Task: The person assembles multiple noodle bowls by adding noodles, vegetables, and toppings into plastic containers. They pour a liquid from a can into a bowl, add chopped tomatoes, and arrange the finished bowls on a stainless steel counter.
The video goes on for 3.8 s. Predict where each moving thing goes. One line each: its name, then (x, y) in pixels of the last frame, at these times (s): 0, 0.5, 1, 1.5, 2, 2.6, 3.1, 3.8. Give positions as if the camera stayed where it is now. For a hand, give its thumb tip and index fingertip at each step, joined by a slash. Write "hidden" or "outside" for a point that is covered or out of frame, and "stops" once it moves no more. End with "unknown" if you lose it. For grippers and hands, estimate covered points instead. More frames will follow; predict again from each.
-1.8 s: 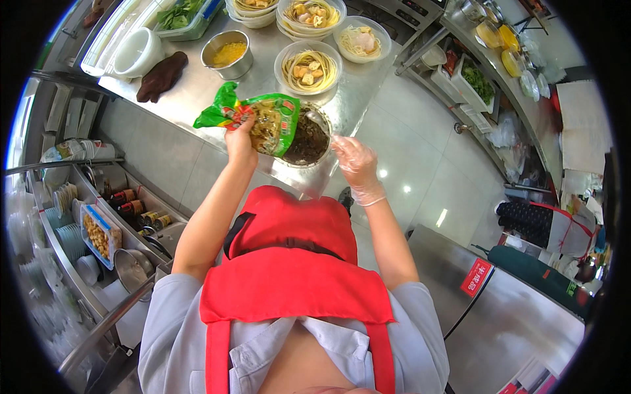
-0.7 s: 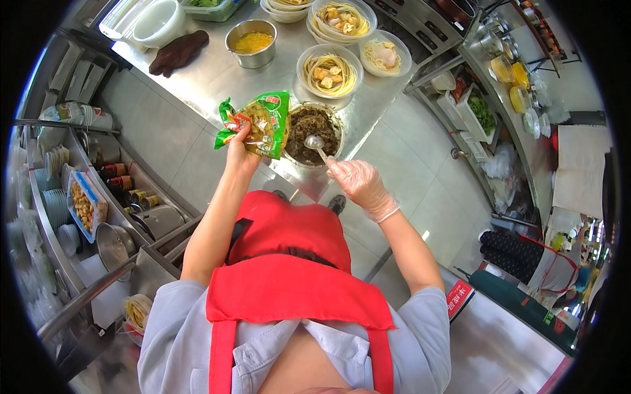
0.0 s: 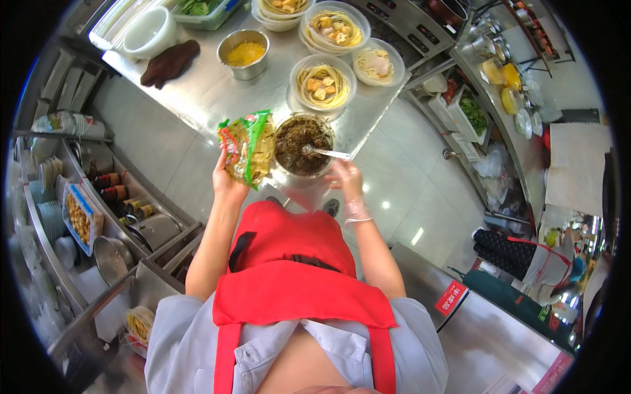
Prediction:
green bag of pickled vegetables: (248, 149) (249, 151) (403, 108) (460, 63) (491, 84) (490, 91) (407, 227) (226, 239)
steel container of dark chopped pickles: (303, 148) (324, 153) (472, 104) (497, 30) (471, 25) (486, 30) stops
metal spoon: (323, 152) (347, 158) (484, 107) (505, 37) (480, 28) hidden hidden hidden
left hand: (223, 150)/(236, 139) (229, 151)/(240, 136) (399, 107)/(397, 96) (462, 60)/(456, 52) (498, 85)/(488, 77) (494, 104)/(488, 94) (392, 245)/(387, 227) (232, 249)/(229, 243)
right hand: (333, 163)/(335, 157) (352, 164)/(348, 164) (488, 110)/(483, 112) (507, 41)/(505, 44) (482, 30)/(480, 32) (504, 30)/(502, 26) (406, 212)/(404, 224) (246, 224)/(246, 221)

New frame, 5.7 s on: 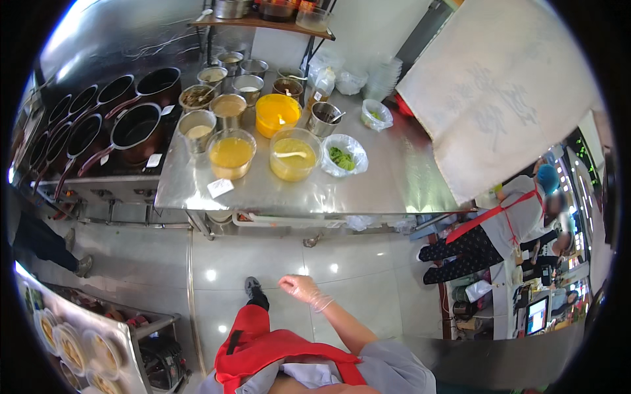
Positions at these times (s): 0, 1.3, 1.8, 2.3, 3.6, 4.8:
left hand: (214, 358)/(213, 362) (283, 326)/(282, 333) (301, 344)/(303, 351) (270, 344)/(272, 349) (188, 153)/(185, 155) unknown
right hand: (281, 288)/(281, 285) (360, 178)/(358, 189) (324, 221)/(327, 227) (261, 222)/(263, 231) (236, 211)/(238, 221) outside

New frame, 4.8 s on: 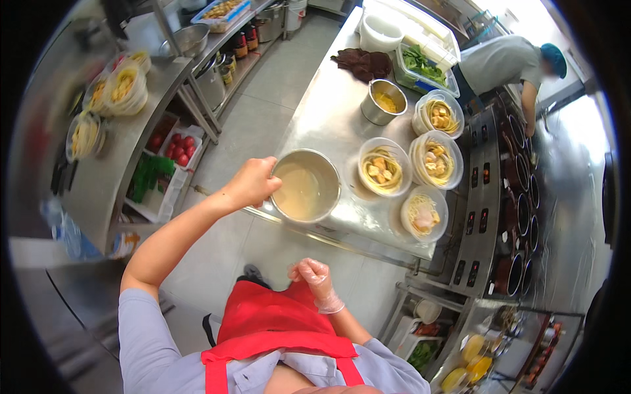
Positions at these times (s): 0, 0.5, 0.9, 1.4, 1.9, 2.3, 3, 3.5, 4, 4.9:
steel mug of creamy liquid: (305, 186) (327, 134) stops
red and blue can: hidden hidden hidden (363, 109) (311, 67) (287, 23) (260, 59) (288, 82) (315, 79) (320, 99)
left hand: (277, 180)/(274, 180) (315, 128)/(314, 124) (288, 84)/(290, 87) (266, 108)/(267, 111) (294, 71)/(305, 58) (275, 36)/(302, 28) (244, 81)/(275, 71) (262, 107)/(308, 90) (305, 102)/(325, 74) (303, 106)/(330, 111)
right hand: (301, 265)/(297, 274) (230, 153)/(229, 154) (297, 109)/(291, 111) (363, 103)/(374, 114) (308, 70)/(327, 67) (284, 16)/(289, 16) (254, 39)/(251, 47) (282, 64)/(280, 68) (322, 79)/(327, 78) (337, 96)/(338, 98)

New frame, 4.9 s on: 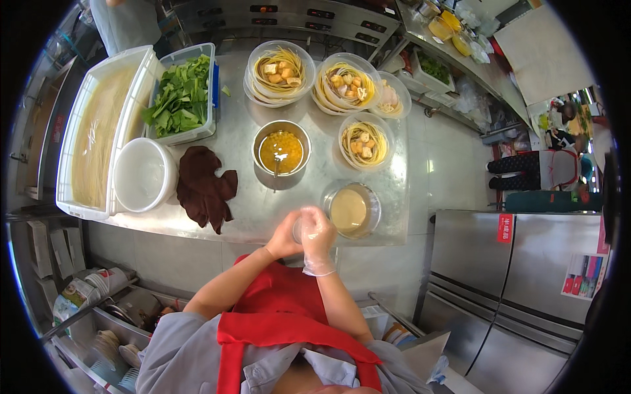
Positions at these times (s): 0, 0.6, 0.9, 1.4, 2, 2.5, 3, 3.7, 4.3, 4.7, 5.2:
red and blue can: (305, 230) (304, 225) (302, 226) (327, 219) (313, 216) (316, 217) (321, 218) (327, 219) stops
left hand: (311, 243)/(304, 212) (309, 238)/(301, 210) (306, 240)/(302, 210) (313, 237)/(328, 198) (325, 235)/(332, 194) (334, 233)/(329, 193) (341, 233)/(326, 194) (340, 237)/(336, 197) (336, 239)/(330, 203) (336, 237)/(330, 202) (342, 237)/(332, 199)
right hand: (304, 214)/(305, 211) (302, 226)/(300, 226) (297, 237)/(295, 235) (319, 231)/(328, 231) (353, 217)/(351, 211) (386, 221)/(382, 219) (378, 223)/(372, 225) (355, 218)/(352, 215) (354, 225)/(347, 231) (352, 223)/(345, 230) (359, 219)/(350, 223)

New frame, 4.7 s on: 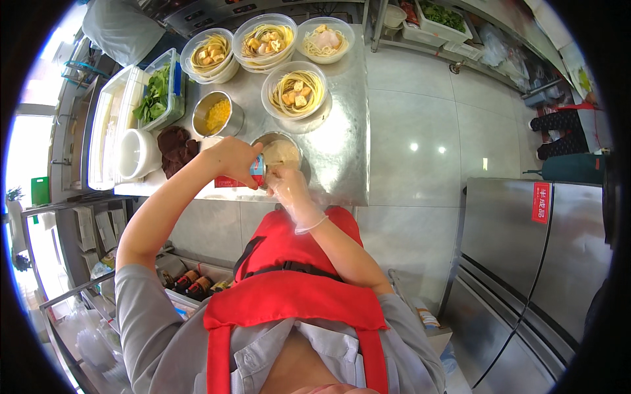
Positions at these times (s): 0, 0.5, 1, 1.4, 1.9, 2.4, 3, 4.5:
red and blue can: (241, 172) (240, 171) (239, 167) (241, 160) (239, 160) stops
left hand: (252, 189)/(251, 154) (254, 188)/(251, 151) (257, 183)/(249, 151) (261, 176)/(245, 157) (263, 176)/(243, 157) (261, 176)/(245, 157) (264, 176)/(246, 159) (262, 160)/(251, 153)
right hand: (269, 173)/(267, 182) (272, 169)/(272, 175) (305, 161)/(301, 165) (310, 165)/(305, 172) (307, 163)/(303, 170) (306, 162)/(303, 170) (305, 163)/(302, 170) (308, 170)/(304, 176)

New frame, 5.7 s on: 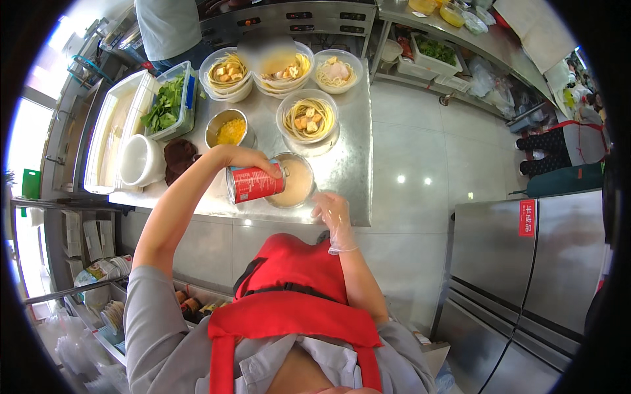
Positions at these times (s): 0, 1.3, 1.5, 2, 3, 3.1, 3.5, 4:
red and blue can: (255, 181) (221, 192) (228, 194) (270, 152) hidden hidden hidden hidden
steel mug of corn kernels: (230, 131) (233, 135) (233, 136) (385, 56) outside hidden hidden hidden
left hand: (279, 175)/(270, 180) (240, 200)/(213, 180) (243, 213)/(214, 195) (343, 193)/(332, 183) (400, 57)/(396, 61) (399, 65)/(394, 70) (400, 88)/(398, 92) (406, 71)/(406, 75)
right hand: (317, 196)/(313, 203) (251, 133)/(256, 137) (255, 128)/(259, 132) (400, 49)/(404, 57) unknown

